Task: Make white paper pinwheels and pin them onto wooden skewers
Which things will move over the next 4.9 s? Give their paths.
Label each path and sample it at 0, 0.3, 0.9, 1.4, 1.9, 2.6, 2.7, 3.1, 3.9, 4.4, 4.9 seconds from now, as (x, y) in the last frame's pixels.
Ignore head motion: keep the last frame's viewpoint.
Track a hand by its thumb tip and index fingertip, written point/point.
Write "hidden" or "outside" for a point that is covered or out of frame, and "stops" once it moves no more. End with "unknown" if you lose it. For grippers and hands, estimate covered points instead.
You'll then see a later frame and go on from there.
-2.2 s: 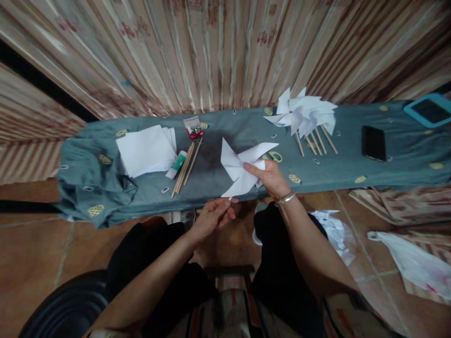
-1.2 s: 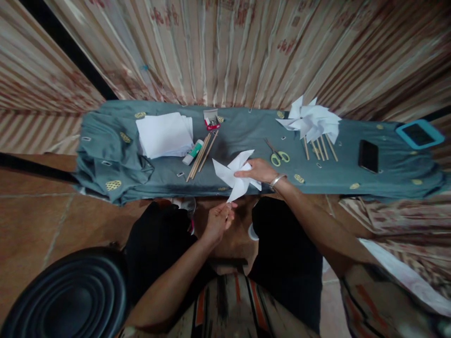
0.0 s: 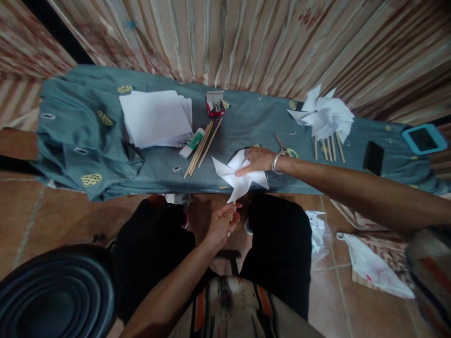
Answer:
white paper pinwheel: (237, 174) (237, 174) (236, 173) (237, 173) (236, 173) (236, 172) (236, 171) (236, 168) (243, 154) (266, 111) (258, 114)
wooden skewer: (233, 208) (233, 206) (235, 202) (235, 202) (235, 201) (234, 199) (235, 200) (234, 200) (238, 189) (258, 153) (250, 151)
left hand: (240, 204)/(241, 207) (240, 203)/(242, 206) (239, 202)/(243, 206) (240, 202)/(243, 205) (239, 202)/(244, 205) (239, 201)/(243, 204) (239, 200)/(243, 204) (241, 200)/(242, 202) (245, 190)/(246, 190) (266, 158)/(266, 154) (260, 153)/(256, 150)
right hand: (235, 177)/(249, 170) (234, 176)/(251, 171) (235, 174)/(252, 171) (234, 174)/(253, 171) (234, 174)/(252, 170) (233, 173)/(248, 170) (233, 173)/(248, 169) (234, 170)/(248, 170) (256, 144)/(254, 160) (284, 131)/(270, 139) (272, 135)/(266, 139)

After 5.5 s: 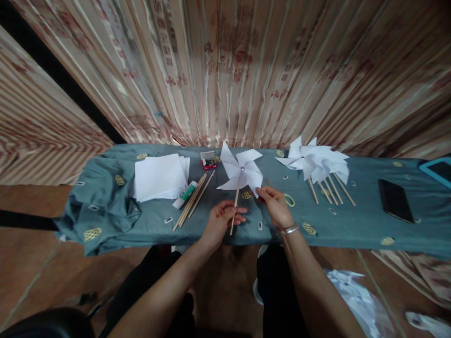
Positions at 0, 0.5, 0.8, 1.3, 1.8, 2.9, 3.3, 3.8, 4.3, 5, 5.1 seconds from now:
white paper pinwheel: (242, 169) (237, 169) (239, 169) (239, 168) (242, 169) (236, 180) (235, 190) (236, 193) (237, 189) stops
wooden skewer: (235, 202) (236, 202) (236, 202) (236, 202) (237, 203) (236, 208) (232, 215) (230, 221) stops
left hand: (242, 206)/(237, 206) (243, 206)/(237, 205) (243, 207)/(237, 205) (242, 208)/(237, 205) (243, 210)/(238, 207) (242, 211)/(237, 208) (238, 215)/(231, 208) (235, 218)/(239, 208) (239, 210)/(239, 210) (235, 202)/(234, 206) (235, 202)/(234, 206)
right hand: (255, 188)/(257, 195) (249, 192)/(250, 197) (248, 194)/(245, 194) (248, 195)/(245, 199) (251, 190)/(253, 187) (249, 193)/(252, 190) (249, 199)/(251, 196) (250, 204)/(251, 200) (253, 203)/(252, 199) (243, 195)/(241, 193) (241, 194)/(240, 193)

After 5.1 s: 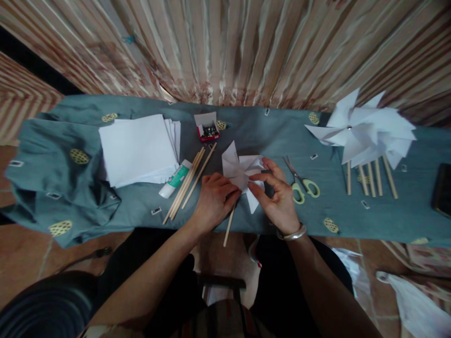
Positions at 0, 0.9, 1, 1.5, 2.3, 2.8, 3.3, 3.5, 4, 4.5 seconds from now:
white paper pinwheel: (241, 174) (242, 173) (242, 173) (241, 174) (246, 188) (245, 196) (245, 199) stops
left hand: (241, 191)/(239, 195) (240, 186)/(235, 190) (232, 179)/(230, 178) (233, 177)/(221, 147) (242, 193)/(236, 173) (246, 203)/(241, 183) (247, 210)/(243, 193) (248, 209)/(243, 195) (249, 211)/(244, 200) (249, 212)/(245, 200)
right hand: (250, 184)/(249, 181) (248, 180)/(248, 181) (248, 180)/(248, 180) (250, 178)/(249, 179) (258, 193)/(257, 191) (256, 203)/(252, 202) stops

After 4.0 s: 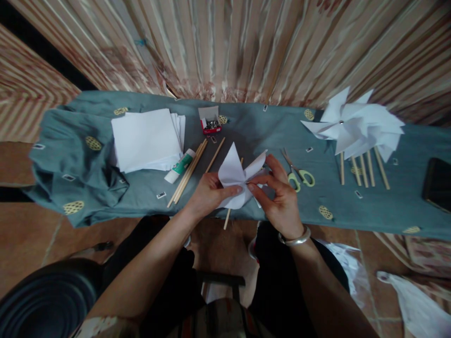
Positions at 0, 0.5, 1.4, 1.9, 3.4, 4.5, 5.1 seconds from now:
white paper pinwheel: (244, 182) (245, 183) (240, 183) (236, 182) (286, 169) (249, 180) (260, 199)
wooden skewer: (228, 214) (228, 214) (228, 214) (228, 214) (240, 175) (218, 155) (243, 171)
left hand: (247, 190)/(243, 183) (247, 190)/(244, 182) (245, 187)/(241, 179) (237, 184)/(235, 180) (234, 190)/(238, 183) (215, 160)/(217, 161) (248, 187)/(242, 186)
right hand: (251, 186)/(248, 185) (251, 186)/(249, 185) (245, 183)/(261, 157) (239, 185)/(245, 175) (286, 173)/(288, 169) (254, 183)/(253, 180) (271, 202)/(269, 199)

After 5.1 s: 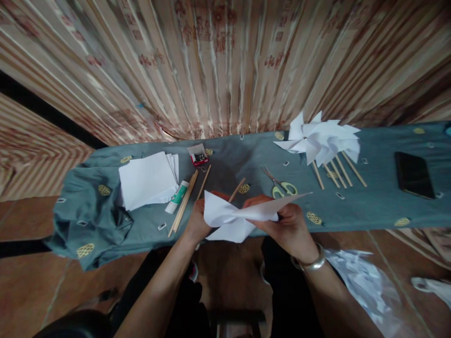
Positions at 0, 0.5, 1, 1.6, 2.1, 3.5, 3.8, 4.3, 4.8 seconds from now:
white paper pinwheel: (240, 216) (252, 218) (254, 217) (255, 212) (256, 197) (242, 198) (236, 212) (234, 210) (229, 211)
wooden skewer: (235, 192) (256, 201) (257, 204) hidden hidden (224, 242) (228, 253) (229, 251) (225, 258)
left hand: (233, 208)/(230, 207) (239, 216)/(240, 220) (242, 218)/(242, 220) (239, 220)/(240, 219) (235, 221)/(235, 228) (227, 223)/(230, 221) (215, 222)/(222, 216) (235, 251)/(238, 242) (233, 254)/(234, 249)
right hand: (249, 218)/(246, 215) (285, 225)/(264, 214) (277, 224)/(265, 212) (270, 216)/(265, 212) (259, 201)/(260, 196) (243, 201)/(244, 198) (237, 214)/(237, 208) (234, 213)/(236, 209) (227, 215)/(232, 210)

